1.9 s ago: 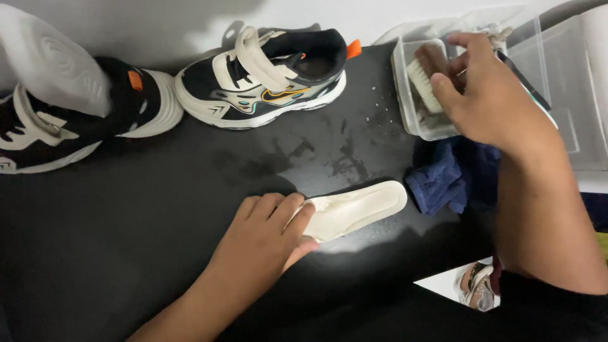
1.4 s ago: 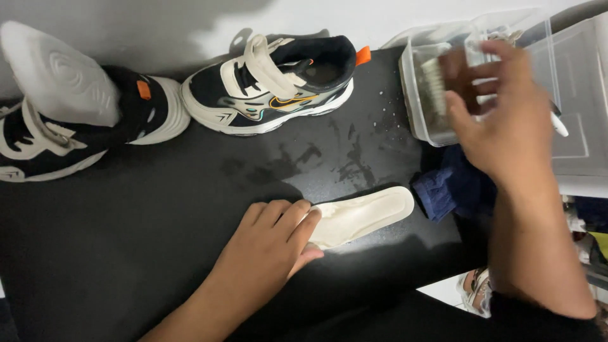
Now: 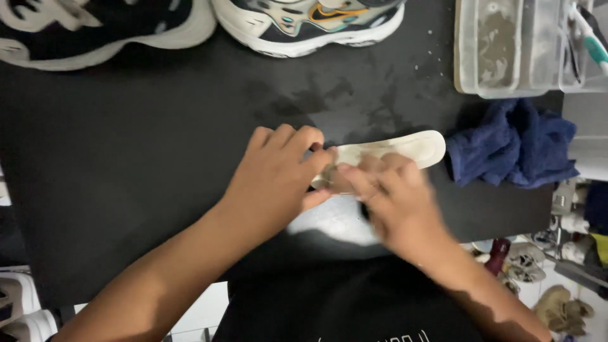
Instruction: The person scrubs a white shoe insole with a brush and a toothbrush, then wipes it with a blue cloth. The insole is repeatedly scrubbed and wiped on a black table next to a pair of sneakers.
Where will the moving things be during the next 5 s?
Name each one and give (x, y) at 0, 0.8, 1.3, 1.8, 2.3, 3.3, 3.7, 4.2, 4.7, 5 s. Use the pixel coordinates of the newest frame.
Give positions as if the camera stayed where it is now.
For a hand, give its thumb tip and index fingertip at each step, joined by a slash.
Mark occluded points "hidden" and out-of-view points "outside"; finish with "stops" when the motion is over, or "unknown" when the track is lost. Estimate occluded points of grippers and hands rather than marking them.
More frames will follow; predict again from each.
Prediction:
white shoe insole: (369, 160) (373, 156) (366, 163) (368, 161) (381, 162) (380, 150) (378, 143) (368, 151) (380, 147) (383, 145)
wooden scrub brush with white bristles: (344, 181) (344, 169) (407, 146) (447, 154) (455, 154) (402, 152) (344, 158) (365, 148) (417, 138) (428, 131)
left hand: (332, 191)/(330, 155) (330, 194)/(318, 160) (335, 190)/(328, 152) (348, 203)/(313, 186) (373, 137)/(402, 126) (342, 180)/(332, 161) (327, 184)/(325, 135) (323, 182)/(325, 141) (337, 180)/(326, 136) (337, 178)/(327, 135)
right hand: (376, 197)/(344, 170) (350, 193)/(351, 153) (408, 164)/(422, 127) (457, 170)/(472, 135) (460, 154)/(481, 115) (393, 161)/(413, 124) (340, 170)/(348, 127) (365, 159)/(353, 135) (417, 144)/(430, 111) (432, 142)/(440, 104)

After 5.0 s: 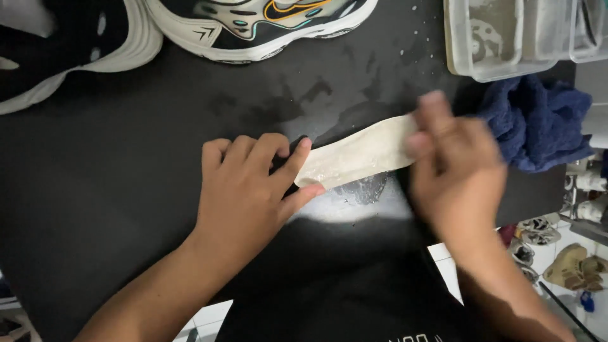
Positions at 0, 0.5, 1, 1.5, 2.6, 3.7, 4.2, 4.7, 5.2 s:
wooden scrub brush with white bristles: (420, 128) (399, 136) (299, 171) (335, 168) (309, 172) (414, 132) (427, 140) (559, 121) outside
left hand: (325, 188)/(307, 146) (324, 193)/(307, 147) (295, 182)/(291, 173) (323, 194)/(305, 149) (306, 179)/(296, 165) (321, 190)/(306, 152) (322, 193)/(306, 153) (317, 197)/(306, 153) (317, 195)/(314, 154)
right hand: (425, 139)/(431, 97) (396, 145)/(397, 118) (307, 187)/(305, 149) (342, 178)/(341, 137) (309, 188)/(307, 147) (413, 140)/(419, 105) (427, 147)/(444, 115) (598, 120)/outside outside

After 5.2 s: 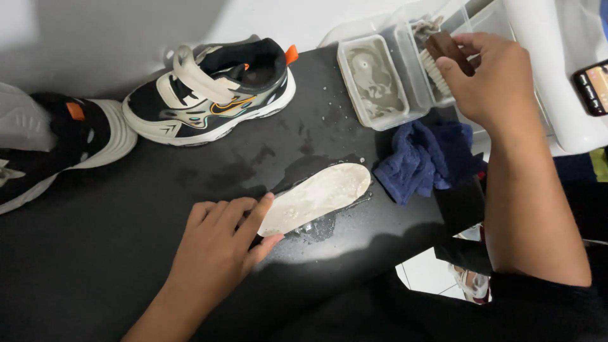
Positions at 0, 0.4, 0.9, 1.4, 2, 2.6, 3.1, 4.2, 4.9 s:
wooden scrub brush with white bristles: (445, 61) (439, 53) (429, 76) stops
white and teal toothbrush: (455, 69) (455, 66) (454, 64) (487, 55) (476, 95) (395, 177) (344, 193) (325, 222) (354, 226)
left hand: (280, 235)/(269, 199) (278, 232)/(275, 209) (278, 237)/(272, 212) (278, 238)/(269, 214) (303, 230)/(296, 212) (295, 238)/(294, 213) (297, 238)/(284, 219) stops
right hand: (441, 60)/(454, 41) (440, 52)/(451, 25) (457, 54)/(459, 51) (502, 73)/(510, 61) (487, 116)/(487, 105) (406, 192)/(406, 174) (369, 222)/(350, 198) (332, 231)/(344, 240) (361, 235)/(368, 239)

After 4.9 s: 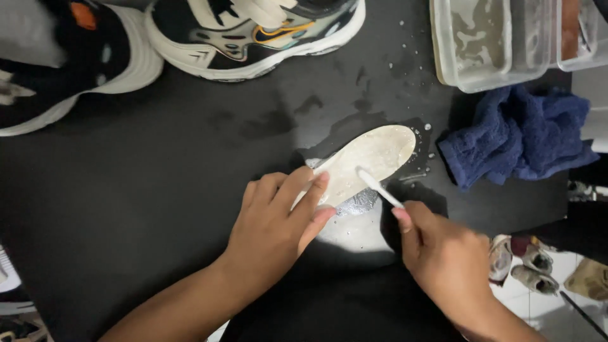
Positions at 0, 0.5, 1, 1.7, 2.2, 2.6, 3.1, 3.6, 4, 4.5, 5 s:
white shoe insole: (355, 169) (353, 170) (343, 178) (342, 167) (343, 167) (345, 169) (343, 169) (350, 175) stops
white and teal toothbrush: (394, 201) (423, 177) (404, 177) (394, 168) (370, 167) (405, 132) (382, 152) (398, 156) (370, 175) (363, 168) (368, 203)
left hand: (331, 208)/(323, 182) (330, 200)/(313, 197) (345, 211)/(365, 124) (349, 185)/(348, 155) (350, 194)/(344, 160) (350, 197)/(343, 164) (332, 190)/(341, 165) (340, 209)/(348, 139) (326, 233)/(340, 143) (327, 245)/(344, 140) (326, 246)/(344, 138)
right hand: (402, 215)/(409, 219) (432, 187)/(440, 201) (413, 189)/(420, 199) (406, 178)/(408, 186) (379, 179)/(397, 194) (413, 142)/(431, 158) (406, 162)/(381, 142) (404, 160)/(403, 164) (370, 174)/(391, 189) (365, 172)/(398, 190) (371, 210)/(403, 231)

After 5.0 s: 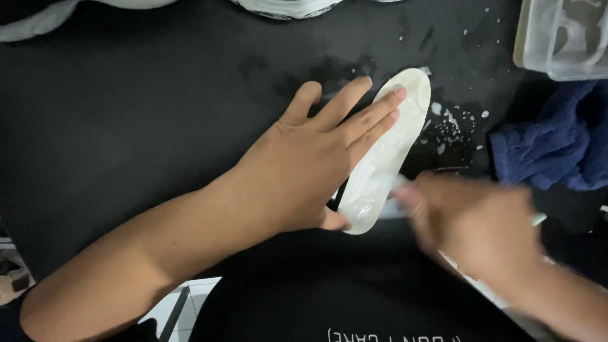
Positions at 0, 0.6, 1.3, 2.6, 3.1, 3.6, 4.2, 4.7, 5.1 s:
white and teal toothbrush: (399, 187) (412, 180) (394, 168) (423, 142) (418, 140) (420, 133) (404, 171) (410, 178) (416, 174)
left hand: (343, 226)/(390, 110) (342, 227)/(389, 111) (342, 230)/(389, 113) (337, 223)/(389, 117) (337, 224)/(381, 168) (338, 223)/(382, 167) (381, 190)/(379, 176) (367, 170)/(381, 155) (353, 209)/(378, 153)
right hand: (404, 196)/(431, 222) (412, 188)/(440, 213) (397, 170)/(428, 199) (421, 150)/(461, 176) (418, 144)/(454, 180) (422, 139)/(449, 182) (407, 178)/(443, 204) (407, 187)/(448, 208) (414, 186)/(461, 206)

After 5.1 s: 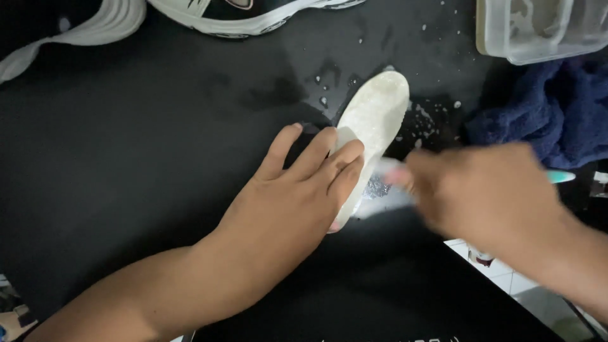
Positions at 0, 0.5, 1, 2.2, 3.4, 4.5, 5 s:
white and teal toothbrush: (393, 169) (420, 157) (371, 181) (369, 187) (383, 155) (384, 101) (387, 117)
left hand: (335, 211)/(349, 154) (327, 220)/(348, 156) (309, 206)/(349, 155) (310, 221)/(350, 154) (331, 182)/(337, 169) (322, 192)/(325, 181) (320, 197)/(320, 212)
right hand: (392, 182)/(441, 196) (424, 171)/(486, 182) (370, 194)/(420, 183) (366, 201)/(414, 193) (383, 165)/(424, 186) (386, 109)/(433, 147) (389, 111)/(422, 142)

